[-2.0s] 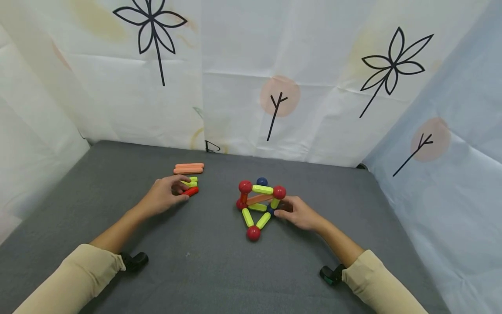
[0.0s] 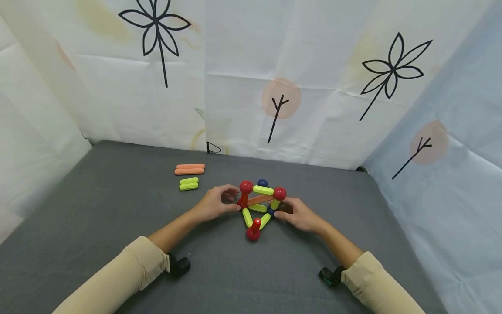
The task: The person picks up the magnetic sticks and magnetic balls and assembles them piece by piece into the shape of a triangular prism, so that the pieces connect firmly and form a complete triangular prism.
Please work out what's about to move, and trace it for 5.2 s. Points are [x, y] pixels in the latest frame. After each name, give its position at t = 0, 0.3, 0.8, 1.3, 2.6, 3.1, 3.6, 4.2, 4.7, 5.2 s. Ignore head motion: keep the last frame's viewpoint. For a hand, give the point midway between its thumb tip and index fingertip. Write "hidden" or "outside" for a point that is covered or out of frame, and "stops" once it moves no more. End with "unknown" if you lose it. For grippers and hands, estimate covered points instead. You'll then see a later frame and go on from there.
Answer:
blue magnetic ball: [263, 183] [263, 183] [263, 183] [263, 183] [260, 215] stops
left hand: [239, 203] [243, 205] [241, 207] [240, 207] [241, 207] [241, 207] [241, 207] [213, 177] [183, 170] [181, 170]
right hand: [271, 210] [271, 209] [268, 185] [265, 187] [261, 215] [285, 184] [272, 207] stops

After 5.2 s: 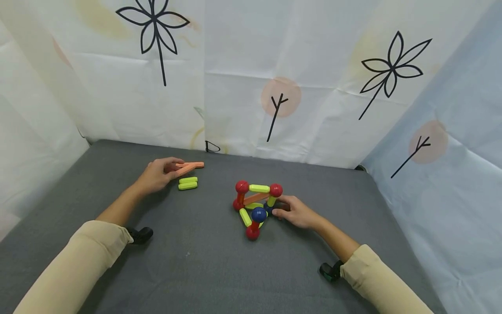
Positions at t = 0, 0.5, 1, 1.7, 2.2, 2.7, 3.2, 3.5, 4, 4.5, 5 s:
short red magnetic stick: [255, 226] [255, 226] [255, 226] [255, 226] [255, 226] [255, 226] [255, 226] [255, 226] [255, 226] [255, 226] [245, 222]
blue magnetic ball: [260, 215] [260, 215] [260, 215] [260, 215] [260, 215] [260, 215] [260, 215] [260, 215] [260, 215] [260, 215] [249, 213]
long orange magnetic stick: [184, 170] [211, 187] [242, 211] [246, 210] stops
short yellow-green magnetic stick: [187, 186] [187, 186] [187, 186] [187, 186] [188, 185] [192, 188] [226, 196] [244, 201] [250, 199] stops
left hand: [180, 169] [210, 188] [241, 210] [231, 202] [185, 184] [189, 189] [223, 198] [242, 205] [249, 207] [245, 228] [241, 229]
right hand: [268, 208] [268, 208] [269, 208] [269, 209] [268, 208] [268, 208] [268, 208] [269, 208] [268, 208] [268, 209] [272, 220]

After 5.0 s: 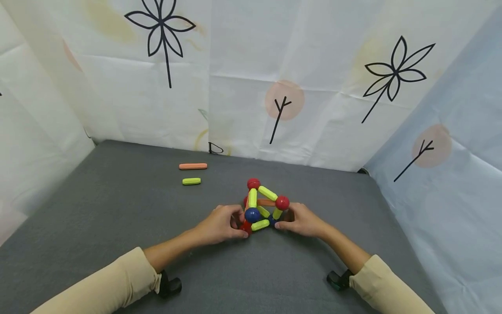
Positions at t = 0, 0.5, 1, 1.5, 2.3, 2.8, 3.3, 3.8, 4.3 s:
short red magnetic stick: [248, 223] [244, 208] stops
blue magnetic ball: [252, 215] [247, 199] stops
long orange magnetic stick: [251, 209] [253, 206] [257, 200] stops
short yellow-green magnetic stick: [253, 198] [259, 189] stops
long orange magnetic stick: [193, 166] [193, 166] [193, 166] [193, 166] [193, 165] [207, 181] [243, 214] [258, 216] [257, 212]
left hand: [243, 230] [240, 212] [233, 199] [189, 163] [187, 165] [208, 187] [243, 219] [258, 221] [257, 214]

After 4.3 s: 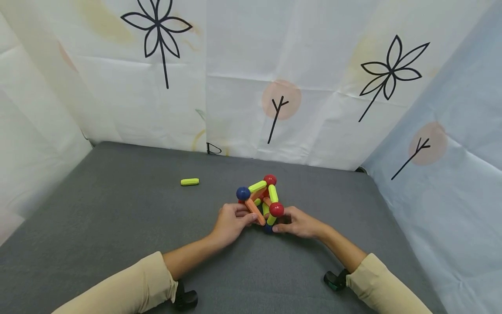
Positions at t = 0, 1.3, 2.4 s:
short yellow-green magnetic stick: [190, 181] [190, 182] [260, 201]
left hand: [255, 214] [187, 179] [258, 201]

